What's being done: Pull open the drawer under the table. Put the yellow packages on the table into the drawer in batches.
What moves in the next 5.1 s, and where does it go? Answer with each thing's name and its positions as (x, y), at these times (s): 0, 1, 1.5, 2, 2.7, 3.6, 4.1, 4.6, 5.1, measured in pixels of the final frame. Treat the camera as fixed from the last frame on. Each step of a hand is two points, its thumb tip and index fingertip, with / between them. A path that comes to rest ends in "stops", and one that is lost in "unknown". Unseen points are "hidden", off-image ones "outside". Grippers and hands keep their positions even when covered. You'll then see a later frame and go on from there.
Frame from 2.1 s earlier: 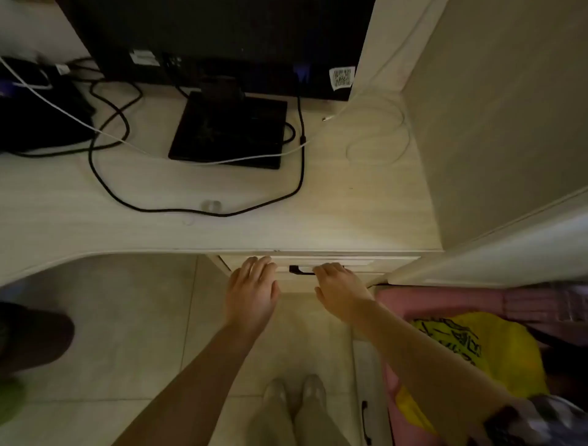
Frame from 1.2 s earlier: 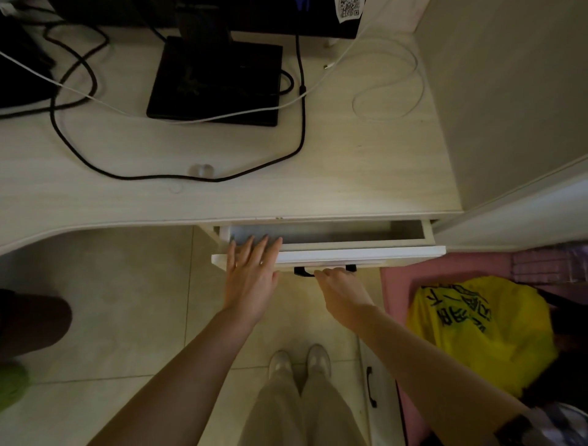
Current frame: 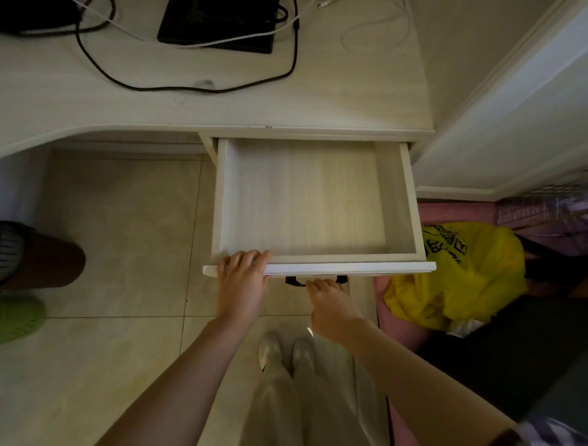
left hand: (266, 280)/(266, 258) (247, 289)/(244, 268) (113, 349)/(111, 330) outside outside outside outside outside outside
right hand: (316, 308)/(308, 280) (334, 298)/(329, 274) (209, 306)/(208, 277) outside outside outside outside outside outside

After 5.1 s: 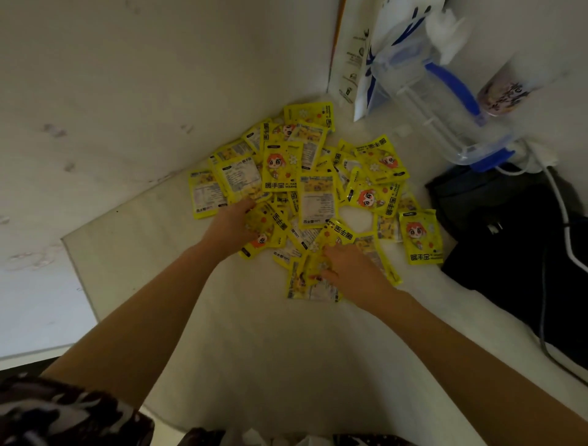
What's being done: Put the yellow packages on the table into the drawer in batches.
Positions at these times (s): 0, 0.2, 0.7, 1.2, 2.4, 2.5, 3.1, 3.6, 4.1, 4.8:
bunch of yellow cartoon packets: (260, 228) (263, 229) (262, 231) (272, 228) (296, 205) (291, 207) (270, 244) (270, 314) (280, 427) outside
bunch of yellow cartoon packets: (323, 267) (314, 278) (310, 283) (320, 280) (333, 250) (334, 253) (360, 261) (369, 342) outside outside
left hand: (257, 232)/(254, 203) (256, 231)/(259, 207) (253, 232)/(254, 214) (275, 233)/(268, 217) (303, 204)/(292, 197) (297, 207)/(287, 199) (273, 243)/(264, 231) (271, 315)/(269, 298) (283, 430)/(286, 402) outside
right hand: (324, 265)/(326, 259) (321, 280)/(318, 270) (326, 287)/(316, 273) (316, 283)/(319, 268) (343, 242)/(348, 231) (340, 247)/(348, 233) (364, 254)/(373, 236) (378, 337)/(388, 325) outside outside

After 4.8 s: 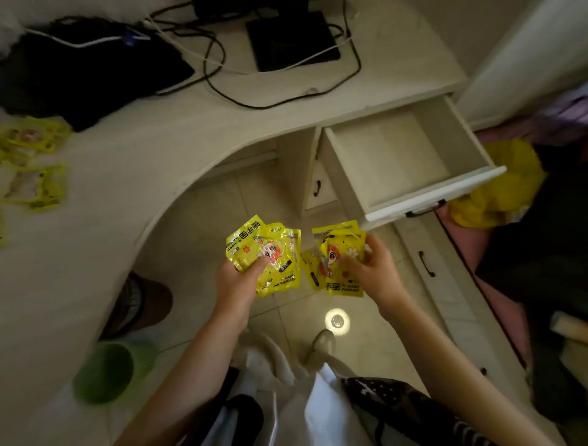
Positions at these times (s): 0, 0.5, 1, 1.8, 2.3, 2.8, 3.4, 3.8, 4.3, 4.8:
bunch of yellow cartoon packets: (266, 255) (376, 219) (390, 157) (381, 176) (374, 188) (370, 190) (370, 190) (370, 190) hidden hidden
bunch of yellow cartoon packets: (336, 258) (449, 236) (459, 160) (413, 155) (408, 175) (405, 175) (405, 175) (405, 175) hidden hidden
left hand: (269, 257)/(263, 251) (374, 222)/(367, 217) (388, 161)/(380, 157) (384, 178)/(374, 175) (366, 194)/(367, 191) (376, 181)/(370, 177) (362, 203)/(350, 199) (304, 275)/(293, 274) (180, 319)/(170, 318) (64, 270)/(61, 271)
right hand: (341, 257)/(347, 242) (451, 234)/(457, 225) (459, 158)/(465, 155) (409, 155)/(409, 150) (409, 173)/(410, 176) (439, 160)/(430, 157) (398, 168)/(385, 165) (328, 218)/(313, 213) (210, 243)/(197, 235) (90, 205)/(80, 203)

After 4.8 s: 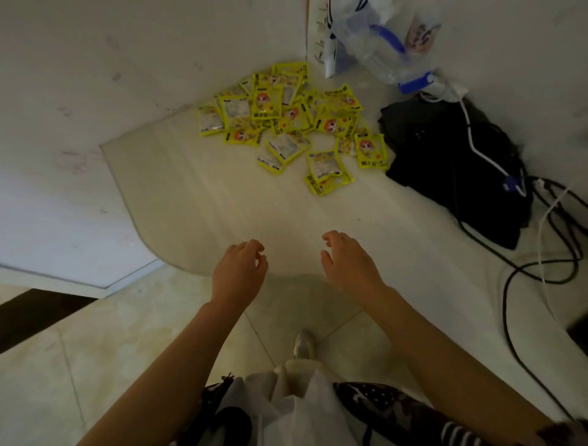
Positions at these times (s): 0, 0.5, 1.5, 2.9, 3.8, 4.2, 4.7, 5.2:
bunch of yellow packets with white labels: (286, 149) (286, 149) (287, 147) (284, 155) (302, 121) (309, 139) (306, 147) (300, 153)
bunch of yellow packets with white labels: (327, 172) (327, 172) (322, 169) (322, 181) (372, 145) (369, 150) (365, 159) (369, 159)
left hand: (262, 252)/(261, 246) (270, 173)/(268, 171) (279, 149)/(278, 134) (272, 160)/(273, 147) (293, 119)/(295, 111) (301, 138)/(301, 130) (300, 146)/(297, 133) (300, 153)/(292, 147)
right hand: (324, 248)/(324, 234) (326, 172)/(329, 168) (319, 169)/(341, 156) (334, 181)/(328, 167) (363, 148)/(375, 151) (362, 151)/(379, 148) (361, 159)/(376, 158) (364, 157)/(369, 154)

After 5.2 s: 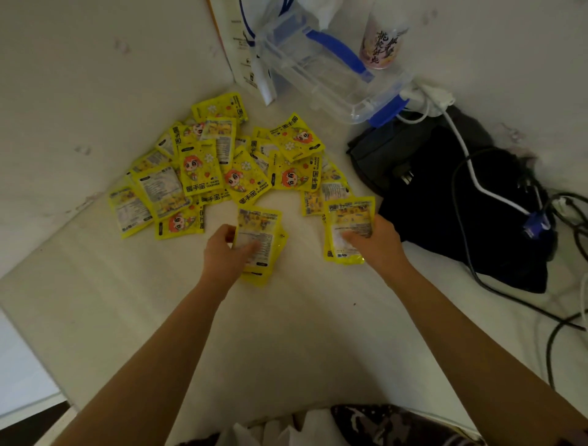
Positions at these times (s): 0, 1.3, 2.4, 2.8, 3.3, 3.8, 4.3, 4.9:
bunch of yellow packets with white labels: (259, 243) outside outside outside outside outside outside outside
bunch of yellow packets with white labels: (349, 229) outside outside outside outside outside outside outside
left hand: (258, 241)/(247, 235) outside outside outside outside outside outside outside
right hand: (342, 231)/(348, 220) outside outside outside outside outside outside outside

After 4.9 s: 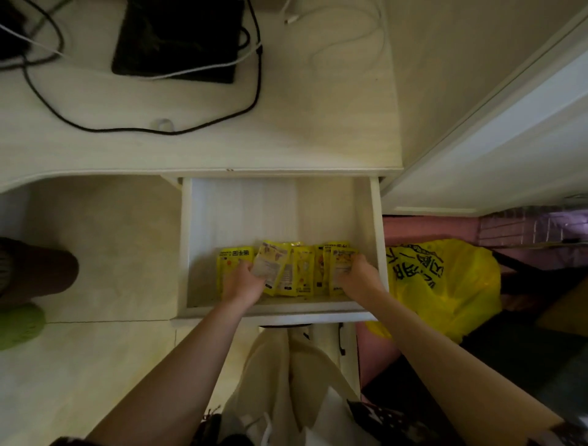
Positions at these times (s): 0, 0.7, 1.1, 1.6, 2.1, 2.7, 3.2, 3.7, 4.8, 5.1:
left hand: (266, 275)/(261, 268) (181, 330)/(175, 308) (53, 429)/(49, 408) outside outside outside outside outside outside outside
right hand: (343, 275)/(351, 262) (245, 292)/(243, 269) (112, 359)/(113, 336) outside outside outside outside outside outside outside

